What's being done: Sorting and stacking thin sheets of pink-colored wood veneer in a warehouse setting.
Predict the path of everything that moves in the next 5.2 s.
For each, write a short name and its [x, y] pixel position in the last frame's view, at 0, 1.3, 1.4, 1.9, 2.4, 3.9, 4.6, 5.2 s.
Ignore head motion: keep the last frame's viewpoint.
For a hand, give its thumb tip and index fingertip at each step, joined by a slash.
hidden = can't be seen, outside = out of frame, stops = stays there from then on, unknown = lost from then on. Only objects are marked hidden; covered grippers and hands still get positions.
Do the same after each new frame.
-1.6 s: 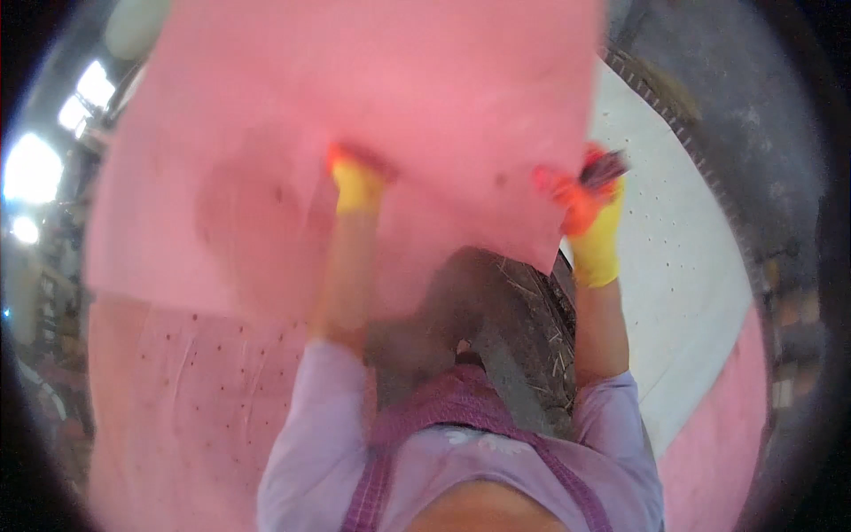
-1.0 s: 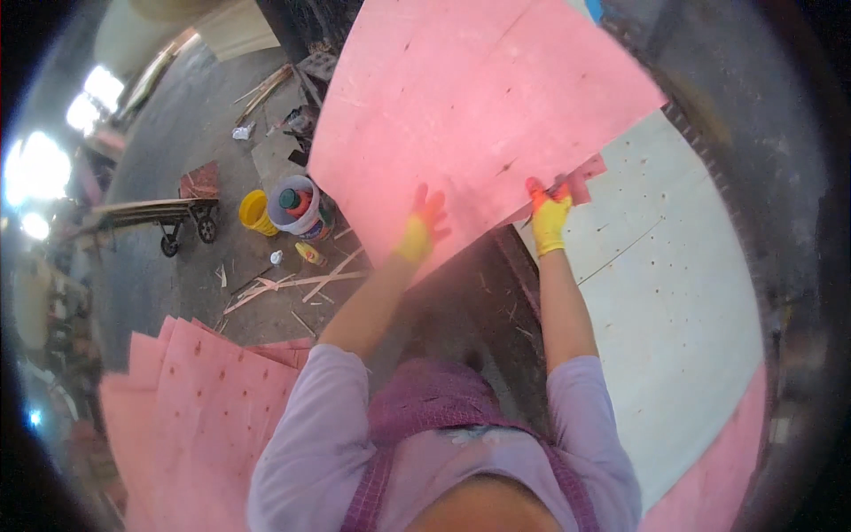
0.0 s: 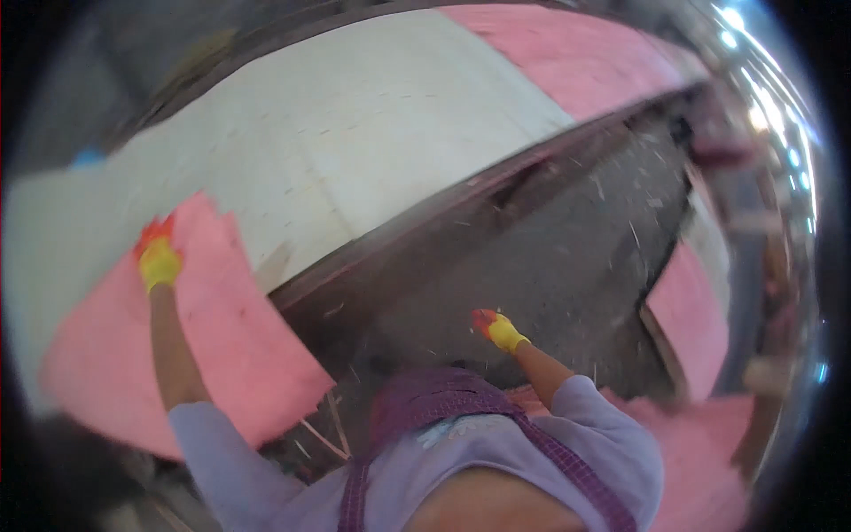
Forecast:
bunch of pink veneer sheets: [186, 339] hidden hidden hidden [226, 291] stops
pink veneer sheet with dark knots: hidden [576, 503] [581, 500] [588, 457] [581, 410] [548, 59] [463, 88] [480, 64]
small dark scraper knife: hidden outside outside outside [554, 447] [653, 135] [556, 109] [548, 86]
left hand: [184, 233]/[172, 205] [574, 401]/[584, 396] [578, 437]/[587, 434] [647, 474]/[640, 475] [636, 398]/[634, 399] [581, 81]/[574, 78] [480, 104]/[480, 110] [442, 107]/[437, 109]
right hand: [481, 326]/[479, 318] outside outside [572, 486]/[590, 489] [562, 425]/[582, 425] [628, 130]/[624, 111] [552, 92]/[546, 101] [554, 38]/[556, 41]

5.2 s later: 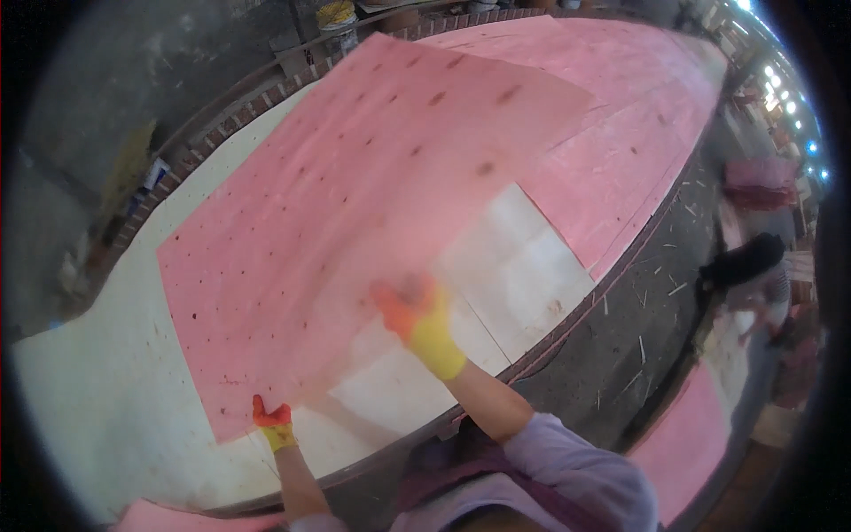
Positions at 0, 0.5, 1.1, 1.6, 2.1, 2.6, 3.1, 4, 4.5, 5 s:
pink veneer sheet with dark knots: [352, 219] [336, 192] [325, 213] [316, 207] [311, 190] stops
small dark scraper knife: [448, 279] [444, 232] [452, 244] [451, 241] [446, 343] [400, 434] [405, 414] [343, 498] [380, 529] outside
left hand: [258, 394]/[260, 386] [276, 303]/[278, 299] [297, 329]/[294, 322] [290, 304]/[291, 305] [292, 452]/[278, 458] [258, 475]/[266, 479] [262, 466]/[278, 472] outside outside outside
right hand: [385, 284]/[395, 284] [436, 213]/[439, 215] [443, 220]/[444, 225] [433, 224]/[436, 228] [444, 336]/[437, 313] [397, 424]/[393, 428] [397, 400]/[395, 406] [342, 509]/[330, 503] outside/[374, 530] outside

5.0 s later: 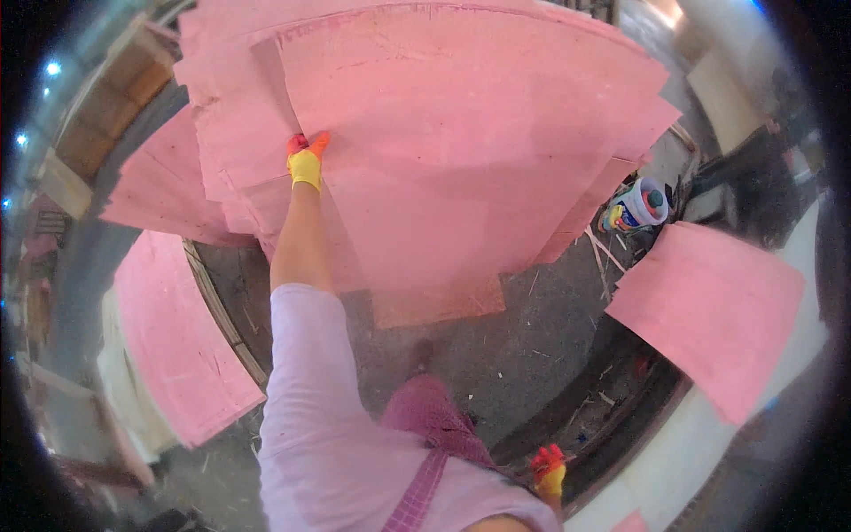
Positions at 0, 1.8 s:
plain pink veneer sheet: [459, 140] [624, 247]
left hand: [332, 138]/[309, 136] [630, 399]/[622, 379]
right hand: [548, 455]/[554, 447] [614, 380]/[608, 355]

